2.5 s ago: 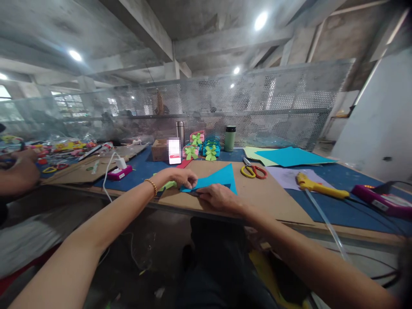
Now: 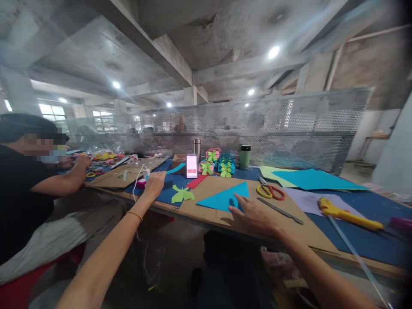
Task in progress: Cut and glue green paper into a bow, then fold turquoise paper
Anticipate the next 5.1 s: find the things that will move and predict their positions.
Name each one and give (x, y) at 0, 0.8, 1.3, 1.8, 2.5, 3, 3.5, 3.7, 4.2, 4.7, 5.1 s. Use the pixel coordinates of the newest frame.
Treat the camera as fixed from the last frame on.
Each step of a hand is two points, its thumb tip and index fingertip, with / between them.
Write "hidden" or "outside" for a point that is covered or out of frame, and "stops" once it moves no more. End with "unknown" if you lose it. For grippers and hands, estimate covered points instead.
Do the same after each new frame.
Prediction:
turquoise paper sheet: (227, 198) (234, 203) (229, 194) (213, 182) (224, 185) (221, 186) (228, 189) (230, 190) (246, 215) (250, 217) (242, 215)
turquoise paper strip: (174, 169) (163, 190) stops
red and yellow scissors: (268, 189) (268, 189) (268, 189) (268, 189) (263, 189) (261, 186) stops
left hand: (163, 178)/(168, 175) (221, 213)/(223, 195) (213, 190)/(211, 191) (204, 191)/(204, 195) (208, 190)/(209, 190) (208, 192)/(208, 191) (210, 192)/(208, 187) (213, 194)/(210, 188) (216, 202)/(222, 188) (253, 216)/(266, 212) (239, 217)/(246, 208)
right hand: (232, 208)/(230, 199) (241, 218)/(246, 201) (260, 228)/(257, 224) (281, 218)/(282, 211) (264, 192)/(267, 188) (271, 192)/(272, 187) (266, 184)/(268, 179) (241, 173)/(240, 173) (247, 250)/(244, 215) (254, 247)/(241, 217) (274, 243)/(255, 222)

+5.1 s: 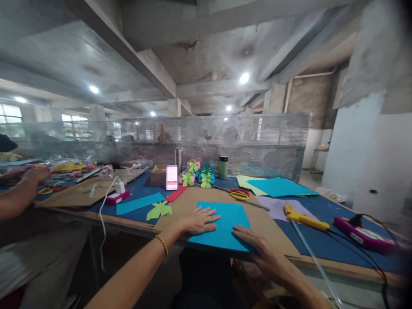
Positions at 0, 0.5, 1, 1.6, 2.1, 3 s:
turquoise paper sheet: (220, 226) (225, 217) (226, 217) (224, 219) (225, 221) (225, 225)
left hand: (218, 228)/(224, 218) (205, 231)/(202, 230) (203, 214)/(201, 224) (202, 212)/(200, 212) (202, 212)/(198, 206) (203, 214)/(202, 206)
right hand: (249, 252)/(232, 231) (249, 230)/(245, 240) (251, 220)/(247, 221) (247, 220)/(250, 225) (255, 225)/(256, 219) (255, 228)/(256, 221)

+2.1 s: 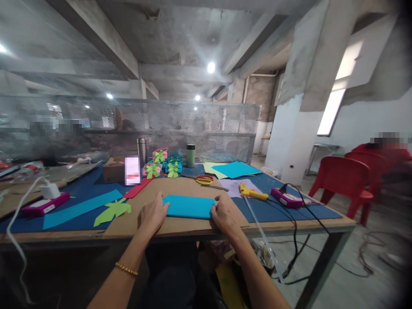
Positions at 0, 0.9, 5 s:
left hand: (166, 202)/(162, 197) (167, 204)/(167, 196) (174, 208)/(178, 202)

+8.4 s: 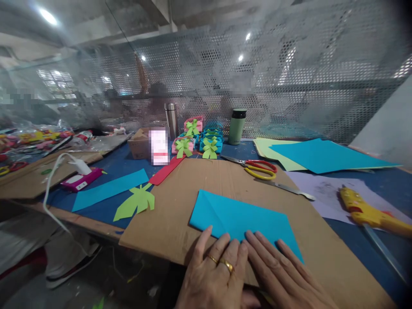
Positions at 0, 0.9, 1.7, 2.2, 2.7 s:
turquoise paper sheet: (245, 223) (244, 224) (249, 239) (261, 295) outside
left hand: (268, 289)/(248, 248) (195, 266)/(191, 231) (190, 281)/(180, 244) outside/(193, 246) outside
right hand: (255, 287)/(242, 248) (251, 278)/(241, 245) (263, 286)/(248, 260) outside outside

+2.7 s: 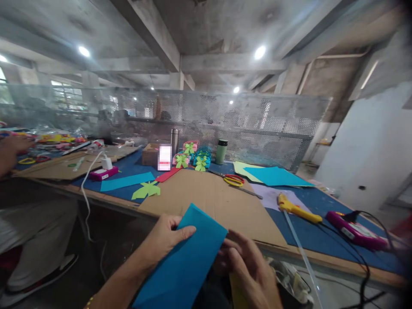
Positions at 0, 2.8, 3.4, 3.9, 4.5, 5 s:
turquoise paper sheet: (183, 262) (113, 299) (114, 308) (115, 303) (115, 304) (113, 308)
red and yellow scissors: (230, 179) outside outside outside outside outside
left hand: (198, 226)/(190, 240) (147, 252)/(140, 264) (153, 262)/(139, 274) (151, 258)/(135, 270) stops
right hand: (233, 251)/(228, 235) outside outside outside/(196, 308) outside outside

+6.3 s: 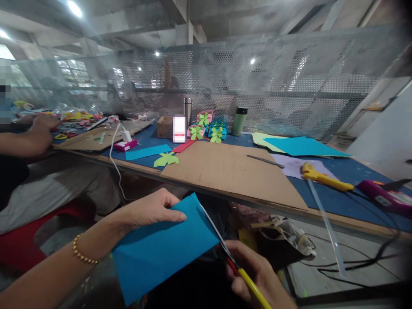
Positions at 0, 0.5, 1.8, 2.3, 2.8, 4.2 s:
turquoise paper sheet: (164, 247) (165, 249) (166, 254) (168, 257) (169, 258) (170, 252)
red and yellow scissors: (232, 262) (232, 263) (231, 261) (231, 260) (231, 260) (227, 248)
left hand: (188, 219)/(175, 227) (189, 219)/(176, 228) (191, 225)/(179, 232) (194, 227)/(179, 233) (195, 227)/(181, 234) (195, 224)/(189, 226)
right hand: (233, 285)/(217, 259) (230, 288)/(215, 262) (232, 280)/(219, 259) (229, 278)/(216, 257) (227, 280)/(213, 256) (218, 261)/(210, 243)

